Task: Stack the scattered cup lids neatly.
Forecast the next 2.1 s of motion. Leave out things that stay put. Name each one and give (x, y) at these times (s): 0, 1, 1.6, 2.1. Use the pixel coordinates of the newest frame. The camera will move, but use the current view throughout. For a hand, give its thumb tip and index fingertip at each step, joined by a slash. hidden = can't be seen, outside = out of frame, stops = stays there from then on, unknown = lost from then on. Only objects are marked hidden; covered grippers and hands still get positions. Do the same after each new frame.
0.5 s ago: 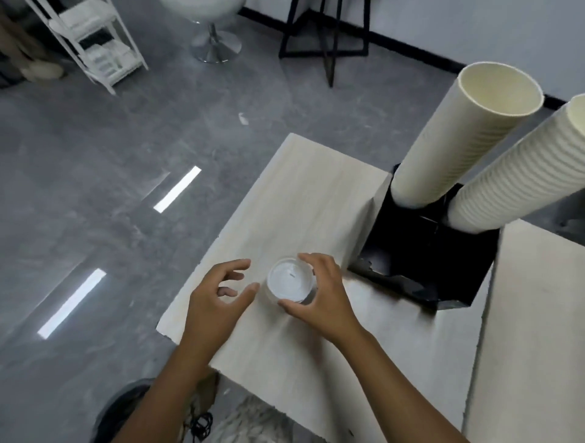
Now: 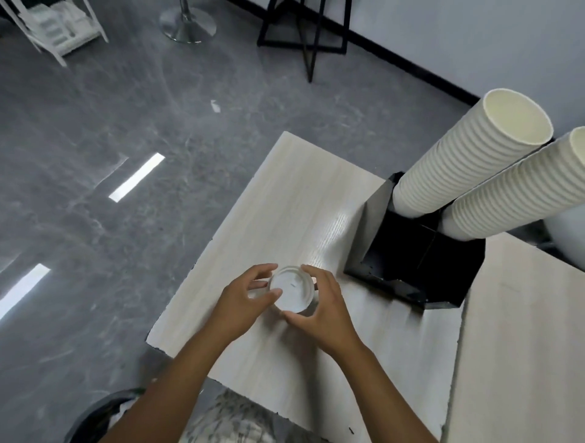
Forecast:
stack of white cup lids: (292, 289) (464, 300) (462, 275) (453, 282)
left hand: (279, 290)/(276, 266) (451, 285)/(452, 263) (450, 266)/(440, 259) (437, 270)/(431, 273)
right hand: (279, 313)/(299, 268) (497, 313)/(493, 293) (490, 274)/(486, 266) (470, 283)/(478, 286)

